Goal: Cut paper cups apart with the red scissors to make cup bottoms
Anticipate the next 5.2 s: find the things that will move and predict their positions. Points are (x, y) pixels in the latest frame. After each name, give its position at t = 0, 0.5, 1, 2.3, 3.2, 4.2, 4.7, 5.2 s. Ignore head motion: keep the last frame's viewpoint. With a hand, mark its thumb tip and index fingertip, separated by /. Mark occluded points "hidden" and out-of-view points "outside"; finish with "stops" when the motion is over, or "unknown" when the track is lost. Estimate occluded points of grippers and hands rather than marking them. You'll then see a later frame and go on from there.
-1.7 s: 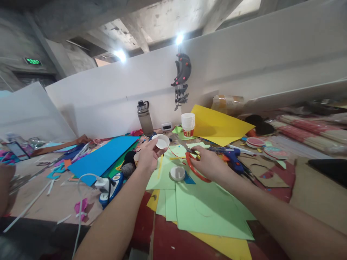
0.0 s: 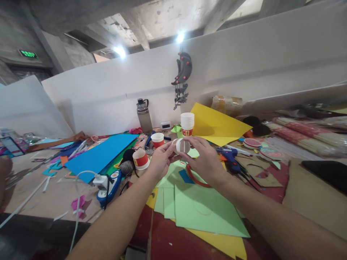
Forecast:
left hand: (177, 144)/(180, 140) (176, 144)/(180, 141) (178, 146)/(181, 141) (183, 151)/(181, 143) (184, 152)/(184, 139) (187, 154)/(182, 142) (187, 155)/(182, 143) (182, 151)/(181, 140)

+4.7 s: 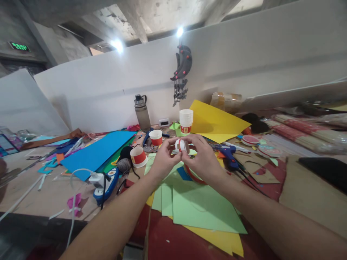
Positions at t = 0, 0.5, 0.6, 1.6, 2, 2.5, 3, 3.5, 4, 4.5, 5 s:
white cut paper cup bottom: (184, 147) (184, 144) (180, 142) (178, 139) (179, 139) (180, 144) (181, 144) (181, 142) (182, 143) stops
left hand: (185, 152)/(180, 140) (180, 148)/(179, 137) (174, 143)/(176, 136) (180, 145)/(177, 135) (172, 141)/(176, 138) (176, 144)/(176, 134) (175, 144)/(177, 134) (175, 144)/(177, 134) (175, 144)/(178, 135) (176, 145)/(179, 135) (178, 146)/(178, 133)
right hand: (186, 151)/(180, 140) (180, 150)/(179, 136) (182, 148)/(182, 133) (183, 147)/(182, 140) (186, 146)/(182, 138) (180, 151)/(182, 136) (181, 151)/(180, 135) (180, 150)/(180, 136) (181, 149)/(181, 135) (182, 150)/(178, 132) (182, 152)/(178, 138)

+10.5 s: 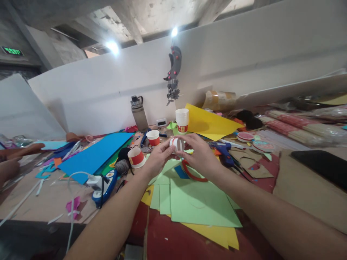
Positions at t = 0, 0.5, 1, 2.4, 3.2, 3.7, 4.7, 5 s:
cut paper cup bottom with red edge: (173, 144) (173, 145) (172, 146) (172, 147) (166, 160) (163, 159) (165, 147) (166, 146)
white cut paper cup bottom: (179, 145) (178, 145) (178, 147) (177, 147) (174, 157) (175, 160) (171, 170) (171, 170)
left hand: (176, 146)/(181, 138) (173, 143)/(179, 141) (176, 147)/(181, 142) (176, 149)/(177, 141) (172, 168)/(169, 158) (165, 163)/(165, 156) (166, 143)/(166, 145) (164, 141)/(167, 141)
right hand: (178, 151)/(175, 137) (176, 151)/(174, 138) (178, 153)/(175, 140) (176, 154)/(174, 141) (174, 158)/(176, 155) (175, 167)/(173, 154) (176, 156)/(174, 158) (177, 155)/(175, 158)

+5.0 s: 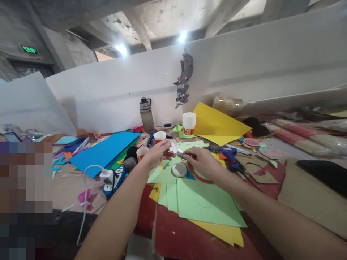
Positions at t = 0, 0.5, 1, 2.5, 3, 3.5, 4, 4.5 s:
cut paper cup bottom with red edge: (173, 147) (169, 154) stops
red and white paper cup: hidden (188, 116) (186, 118) (189, 102) (189, 99) (192, 95) (174, 113) (166, 123)
left hand: (173, 141)/(175, 142) (176, 158)/(170, 149) (173, 150)/(168, 146) (195, 118)/(188, 113) (194, 113)/(186, 107) (187, 106)/(181, 107) (169, 115)/(170, 116) (163, 129)/(162, 128)
right hand: (185, 155)/(182, 158) (188, 135)/(185, 137) (189, 114)/(189, 118) (193, 97)/(192, 101) (193, 96)/(192, 100) (201, 90)/(198, 95) (192, 115)/(190, 112) unknown

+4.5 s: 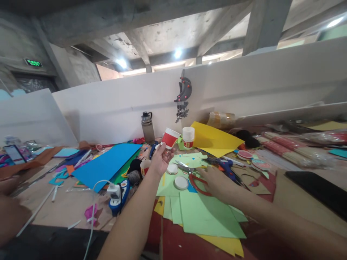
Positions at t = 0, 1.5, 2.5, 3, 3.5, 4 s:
left hand: (167, 144)/(166, 143) (170, 147)/(162, 139) (171, 147)/(165, 140) (174, 148)/(166, 139) (171, 146)/(165, 140) (169, 144)/(167, 145)

